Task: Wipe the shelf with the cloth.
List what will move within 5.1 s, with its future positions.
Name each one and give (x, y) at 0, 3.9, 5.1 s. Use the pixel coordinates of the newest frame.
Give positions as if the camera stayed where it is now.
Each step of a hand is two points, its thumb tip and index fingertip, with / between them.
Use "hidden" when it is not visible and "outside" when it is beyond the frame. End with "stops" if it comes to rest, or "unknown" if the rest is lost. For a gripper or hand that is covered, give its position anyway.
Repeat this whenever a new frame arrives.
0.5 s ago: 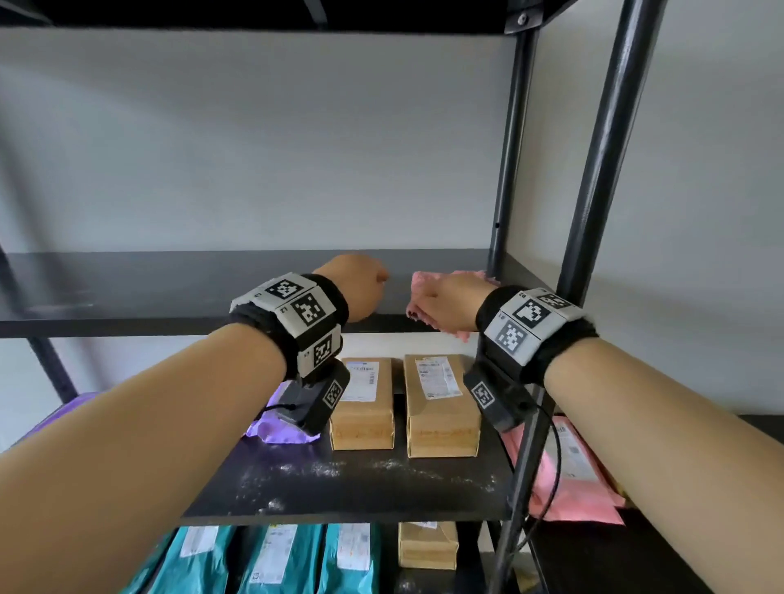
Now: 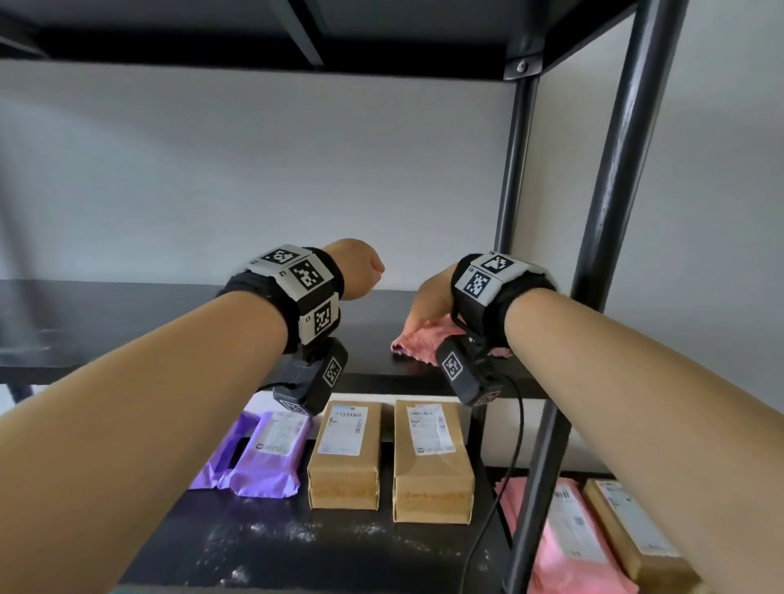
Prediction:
pink cloth: (435, 338) (406, 369) (278, 367)
left hand: (375, 267)/(382, 268) (360, 307)/(360, 313) (155, 356)/(183, 356)
right hand: (418, 334)/(428, 348) (408, 366)/(392, 364) (262, 389)/(268, 363)

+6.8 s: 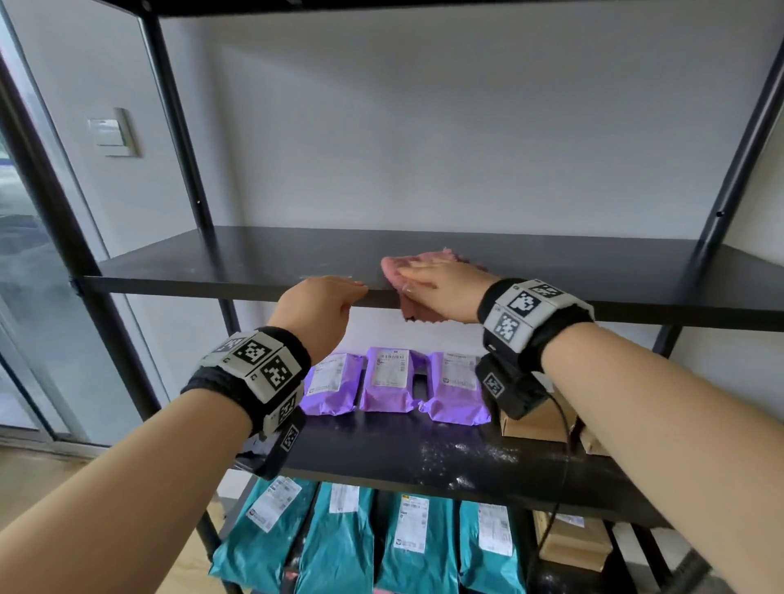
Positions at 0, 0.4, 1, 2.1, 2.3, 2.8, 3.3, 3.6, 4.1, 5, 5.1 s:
pink cloth: (421, 279) (394, 266) (381, 262) (257, 258) (198, 254) (181, 265) (112, 253) (157, 249) (126, 257) (159, 271) (161, 269)
left hand: (341, 291)/(368, 278) (296, 305)/(319, 274) (269, 305)/(290, 270) (142, 293)/(169, 262) (80, 275)/(107, 263) (75, 261)/(65, 251) (87, 257)/(70, 262) (90, 256)/(58, 262) (91, 256)/(68, 262) (61, 258)/(89, 253) (70, 251)/(95, 248)
right hand: (402, 279)/(391, 267) (367, 277)/(369, 272) (366, 274)/(364, 263) (229, 267)/(247, 267) (176, 266)/(181, 271) (163, 267)/(177, 272) (99, 265)/(96, 286) (145, 255)/(160, 250) (97, 256)/(108, 262) (153, 267)/(161, 277) (152, 265)/(165, 269)

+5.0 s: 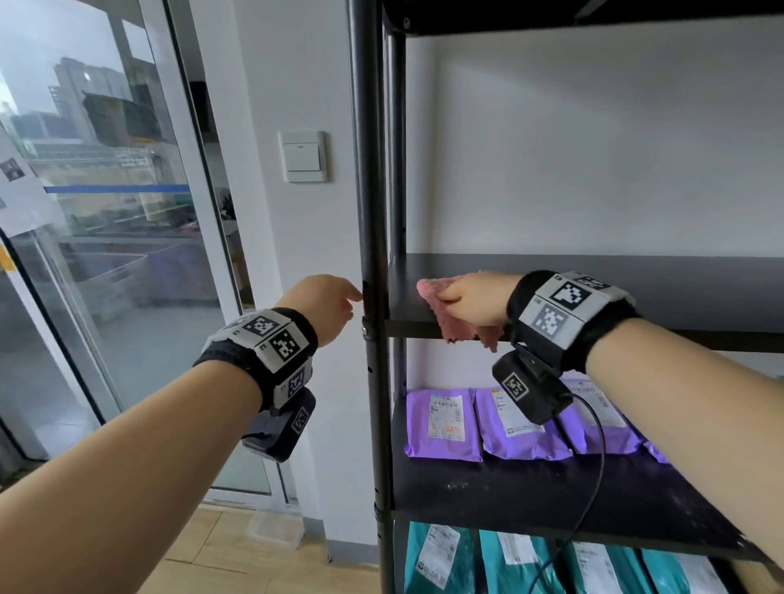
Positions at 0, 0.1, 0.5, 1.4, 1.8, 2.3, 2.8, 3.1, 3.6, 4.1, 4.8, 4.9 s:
pink cloth: (456, 312) (451, 310) (429, 289) (440, 263) (436, 291) (428, 329) (538, 315) (575, 299) (543, 272) (482, 274) (508, 272) (515, 271)
left hand: (345, 301)/(358, 293) (349, 292)/(360, 287) (365, 290)/(365, 294) (389, 275)/(385, 276) (362, 298)/(363, 306) (380, 312)/(365, 326) (493, 276)/(484, 282) (515, 245)/(510, 256) (484, 225)/(481, 233) (464, 216)/(467, 224) (478, 213)/(482, 223) (487, 216)/(492, 224)
right hand: (454, 309)/(451, 319) (452, 306)/(444, 309) (426, 278)/(402, 275) (442, 263)/(421, 255) (436, 293)/(405, 280) (430, 339)/(404, 310) (537, 321)/(522, 312) (579, 302)/(549, 296) (548, 265)/(532, 260) (485, 273)/(463, 269) (511, 268)/(484, 259) (521, 267)/(495, 255)

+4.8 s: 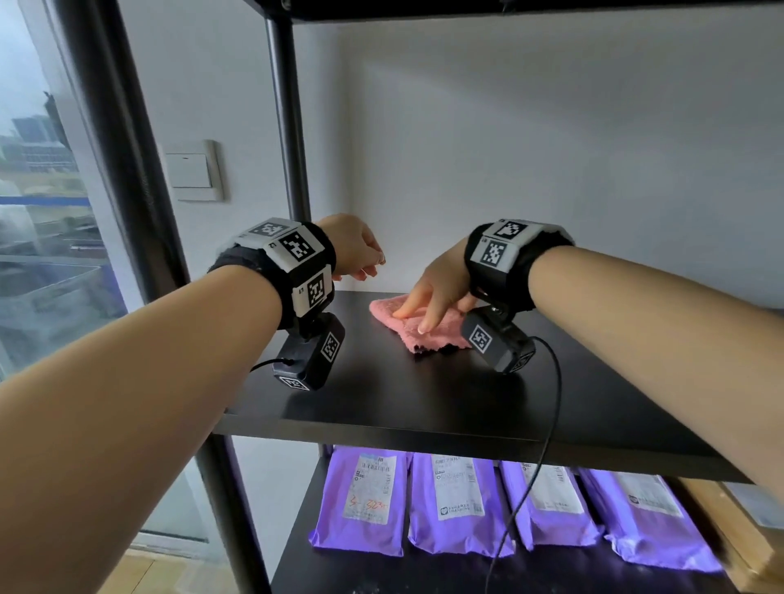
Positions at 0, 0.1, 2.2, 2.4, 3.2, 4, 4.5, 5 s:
pink cloth: (423, 326) (432, 324) hidden hidden (670, 346) (708, 411) outside (716, 326)
left hand: (381, 249)/(387, 262) (395, 252)/(399, 264) (580, 308)/(552, 311) unknown

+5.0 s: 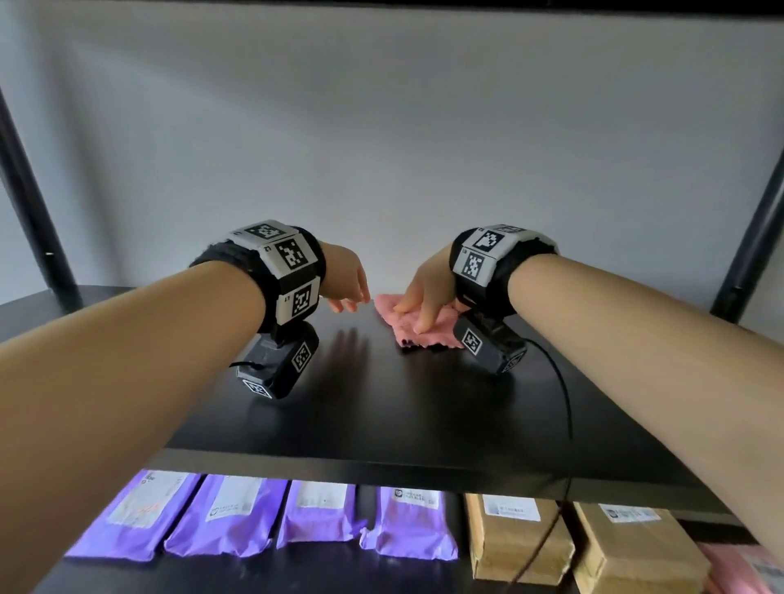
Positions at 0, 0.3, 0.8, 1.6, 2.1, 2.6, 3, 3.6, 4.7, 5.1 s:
pink cloth: (421, 323) (443, 341) (530, 396) (627, 415) (632, 348) (557, 342) (556, 401) (526, 470) (465, 425) (291, 413)
left hand: (360, 292)/(369, 298) (375, 295)/(382, 299) (389, 344)/(403, 352) (471, 360)/(471, 346) (520, 304)/(511, 308) (487, 308)/(478, 312) (457, 350)/(460, 348) (396, 476)/(391, 464) (255, 477)/(282, 411) (61, 478)/(101, 415)
right hand: (426, 331)/(413, 327) (441, 344)/(415, 320) (526, 408)/(497, 381) (603, 422)/(578, 397) (628, 350)/(612, 344) (564, 357)/(529, 342) (565, 422)/(509, 373) (526, 523)/(500, 430) (463, 496)/(451, 433) (302, 483)/(271, 434)

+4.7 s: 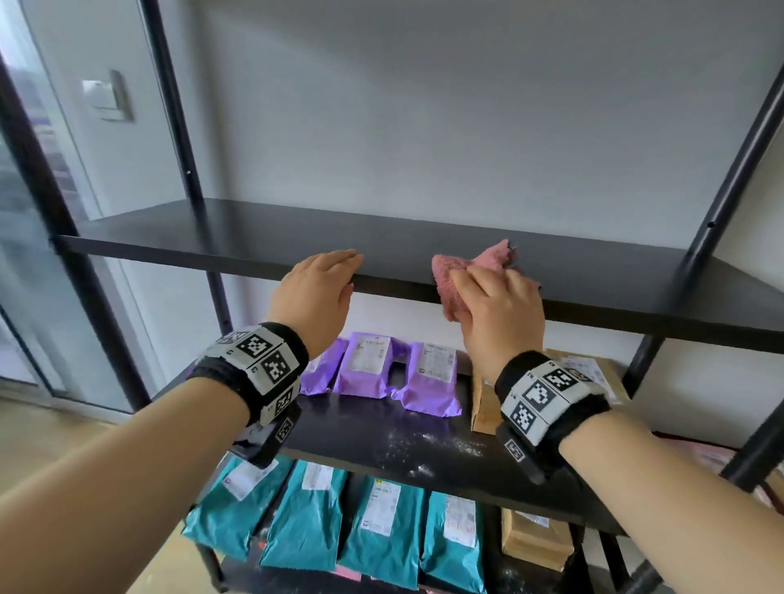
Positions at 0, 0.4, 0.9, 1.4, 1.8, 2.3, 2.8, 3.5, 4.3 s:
pink cloth: (467, 276) (361, 261) (211, 243) (185, 243) (305, 257) (533, 286) (693, 306) (761, 312) (758, 311)
left hand: (344, 281)/(358, 254) (244, 272)/(259, 247) (107, 260)/(130, 240) (118, 263)/(138, 237) (229, 269)/(250, 243) (456, 297)/(467, 266) (567, 304)/(576, 281) (684, 317)/(667, 325) (667, 309)/(662, 305)
right hand: (461, 319)/(457, 279) (364, 306)/(349, 271) (217, 283)/(200, 257) (198, 278)/(177, 247) (313, 295)/(302, 260) (537, 329)/(531, 288) (690, 339)/(689, 293) (739, 350)/(731, 331) (727, 329)/(721, 309)

